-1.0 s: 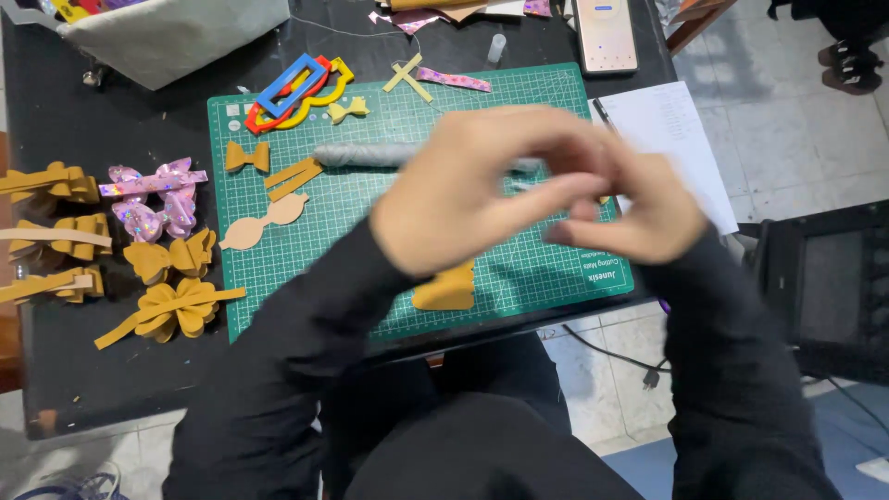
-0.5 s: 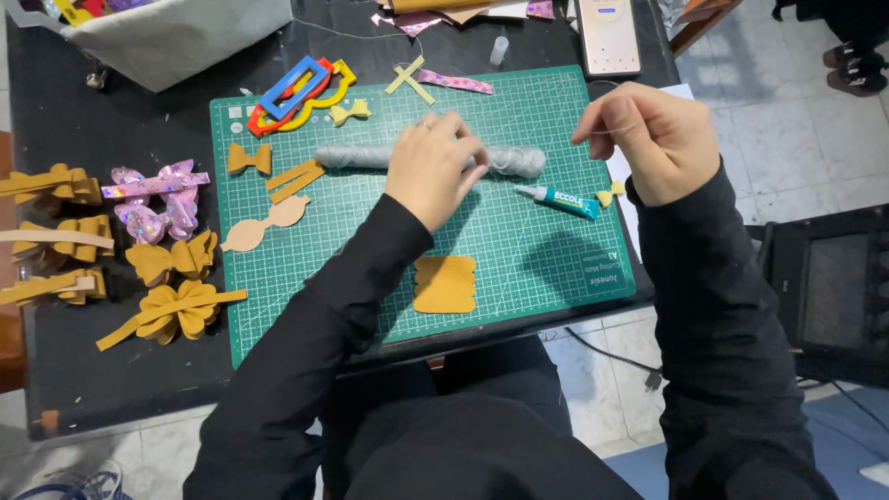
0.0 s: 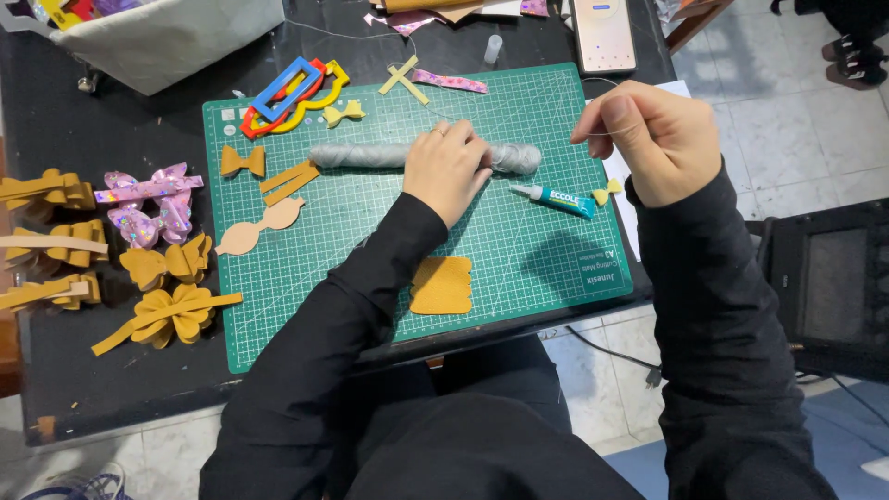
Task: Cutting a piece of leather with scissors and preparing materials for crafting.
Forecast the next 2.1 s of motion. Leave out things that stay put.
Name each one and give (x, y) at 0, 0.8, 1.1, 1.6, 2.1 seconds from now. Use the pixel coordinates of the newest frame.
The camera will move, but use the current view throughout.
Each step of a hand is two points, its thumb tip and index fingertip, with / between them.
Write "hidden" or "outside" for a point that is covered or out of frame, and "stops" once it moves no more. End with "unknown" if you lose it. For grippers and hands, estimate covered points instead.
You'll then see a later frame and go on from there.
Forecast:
thin gray thread strand: (600, 133) (533, 116) (502, 109) hidden hidden
left hand: (489, 170)/(480, 165) (463, 137)/(459, 121) (399, 113)/(406, 87) (92, 27)/(110, 1) (330, 190)/(362, 154)
right hand: (611, 94)/(582, 137) (601, 115)/(606, 103) (610, 111)/(624, 79) (569, 130)/(580, 73) (388, 238)/(378, 103)

